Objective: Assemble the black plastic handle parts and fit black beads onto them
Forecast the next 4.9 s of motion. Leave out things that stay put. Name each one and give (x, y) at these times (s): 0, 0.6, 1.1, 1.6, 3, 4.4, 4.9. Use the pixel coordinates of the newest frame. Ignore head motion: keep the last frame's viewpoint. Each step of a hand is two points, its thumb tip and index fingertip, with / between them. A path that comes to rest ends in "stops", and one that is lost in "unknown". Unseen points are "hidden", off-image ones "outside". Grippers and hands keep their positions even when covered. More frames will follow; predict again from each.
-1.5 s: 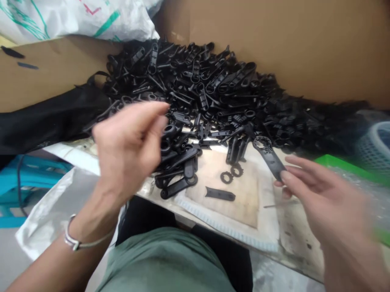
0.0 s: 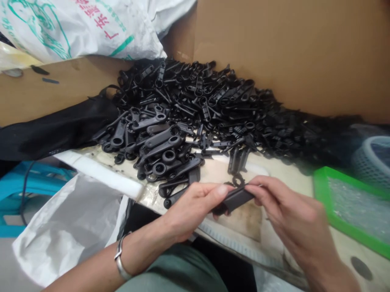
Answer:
black plastic ring-end handle: (227, 199) (225, 194) (230, 186) (244, 188) (253, 192) (162, 127) (155, 131)
black plastic cover strip: (239, 199) (229, 190) (235, 182) (247, 185) hidden hidden hidden
black plastic ring-end handle: (235, 160) (235, 160) (235, 160) (235, 160) (235, 160) (240, 167) (258, 193)
left hand: (231, 185)/(245, 196) (238, 199)/(237, 198) (237, 191)/(243, 189) (250, 196)/(260, 182) (242, 207)/(257, 203) (167, 131)/(170, 122) (241, 192)/(247, 182)

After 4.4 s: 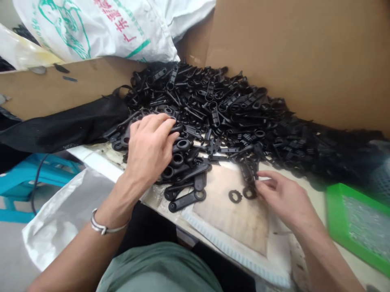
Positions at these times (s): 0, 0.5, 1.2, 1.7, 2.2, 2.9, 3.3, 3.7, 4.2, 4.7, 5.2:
black plastic ring-end handle: (247, 174) (269, 205) (217, 207) (232, 200) (226, 198) (230, 199) (233, 204) (237, 204) (239, 203) (239, 194) (236, 196)
black plastic cover strip: hidden (250, 163) (251, 174) (260, 213) (237, 196) (237, 196) (235, 200) (239, 201) (241, 201) (241, 192) (238, 193)
left hand: (177, 134)/(181, 125) (250, 203)/(257, 192) (233, 205)/(233, 214) (241, 199)/(247, 193) (237, 211)/(244, 194) (239, 203)/(249, 193) (239, 205)/(250, 204) (242, 214)/(253, 207) (238, 212)/(249, 210) (243, 204)/(250, 202) (248, 203)/(248, 199)
right hand: (259, 181)/(255, 175) (282, 210)/(267, 198) (237, 152)/(231, 154) (263, 220)/(261, 214) (237, 204)/(238, 197) (234, 200)/(240, 192) (234, 204)/(231, 193) (245, 198)/(237, 183) (241, 197)/(237, 187) (244, 187)/(236, 180) (231, 207)/(231, 205)

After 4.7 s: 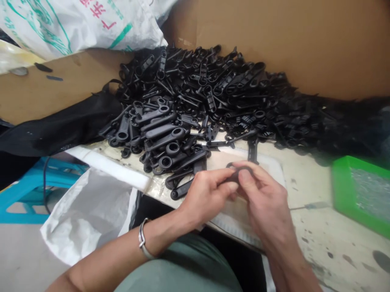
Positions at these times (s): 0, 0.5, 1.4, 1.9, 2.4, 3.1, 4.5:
black plastic ring-end handle: (238, 176) (234, 177) (169, 134) hidden hidden hidden hidden
black plastic ring-end handle: hidden hidden (239, 172) (223, 167) (228, 173) (231, 179) hidden
left hand: (242, 186)/(249, 183) (246, 183)/(246, 179) (173, 139)/(178, 129) (214, 181)/(223, 161) (184, 178)/(190, 160) (185, 170)/(187, 153) (196, 186)/(203, 175)
right hand: (243, 169)/(235, 163) (230, 189)/(230, 188) (251, 157)/(251, 155) (216, 149)/(220, 151) (234, 156)/(239, 153) (242, 159)/(247, 157) unknown

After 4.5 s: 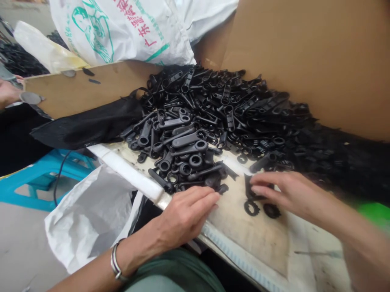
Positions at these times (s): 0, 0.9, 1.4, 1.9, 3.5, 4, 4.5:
black plastic ring-end handle: hidden (232, 198) (247, 211) (258, 271) (246, 234) (259, 220) (264, 252)
black plastic cover strip: hidden (289, 220) (304, 260) outside (274, 229) (261, 220) (264, 250)
left hand: (213, 208)/(223, 198) (229, 191)/(231, 188) (255, 225)/(249, 202) (261, 264)/(255, 240) (251, 210)/(258, 199) (272, 240)/(276, 212) (276, 277)/(274, 207)

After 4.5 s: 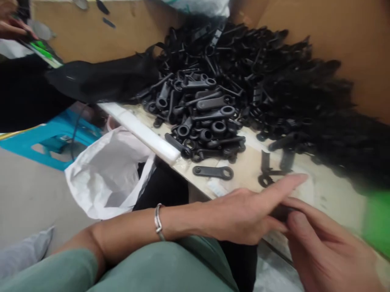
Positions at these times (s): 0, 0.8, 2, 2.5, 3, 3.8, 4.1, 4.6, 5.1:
black plastic ring-end handle: (282, 213) (290, 214) (186, 117) (185, 117) stops
black plastic cover strip: (283, 211) (293, 211) hidden hidden hidden hidden hidden hidden hidden
black plastic cover strip: (280, 173) (280, 173) (283, 172) (370, 190) outside (323, 220) (298, 216) (290, 212) (291, 186)
black plastic ring-end handle: (285, 142) (285, 142) (285, 142) (285, 142) (299, 148) (345, 168) (307, 198) (281, 183) (279, 190)
left hand: (297, 230)/(304, 174) (291, 225)/(310, 213) (184, 118)/(188, 101) (240, 120)/(258, 114) (282, 144)/(284, 148) (303, 167)/(307, 174) (313, 181)/(300, 198) (298, 173)/(300, 189) (295, 181)/(303, 192)
right hand: (286, 209)/(283, 200) (298, 205)/(295, 200) (287, 172)/(277, 172) (363, 194)/(358, 188) (386, 234)/(373, 223) unknown

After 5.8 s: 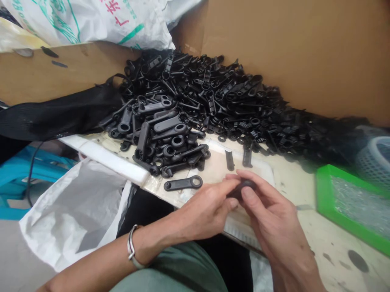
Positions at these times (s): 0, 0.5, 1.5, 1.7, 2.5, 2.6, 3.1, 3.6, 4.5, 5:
black plastic cover strip: (243, 187) (243, 193) (255, 205) (251, 205) hidden hidden hidden hidden hidden hidden
black plastic ring-end handle: (241, 191) (242, 195) (255, 208) (252, 209) (210, 171) (202, 170) stops
black plastic ring-end handle: (247, 154) (247, 154) (247, 154) (247, 154) (247, 154) (247, 154) (244, 218) (208, 200) (228, 176) (217, 189)
black plastic cover strip: (230, 160) (230, 160) (230, 160) (230, 160) (230, 160) (230, 160) (230, 160) (240, 157) (262, 202) (250, 192)
left hand: (238, 202)/(253, 190) (242, 205)/(245, 210) (247, 212)/(258, 214) (247, 215)/(255, 217) (201, 182)/(215, 171) (199, 179)/(211, 172) (235, 222)/(242, 204) (218, 195)/(216, 197) (236, 174)/(239, 173) (231, 184)/(231, 180)
right hand: (241, 186)/(237, 170) (237, 193)/(236, 184) (250, 207)/(250, 199) (244, 204)/(246, 203) (264, 175)/(263, 168) (253, 164)/(254, 157) (252, 212)/(238, 208) (241, 161)/(237, 164) (269, 188)/(260, 200) (246, 183)/(242, 181)

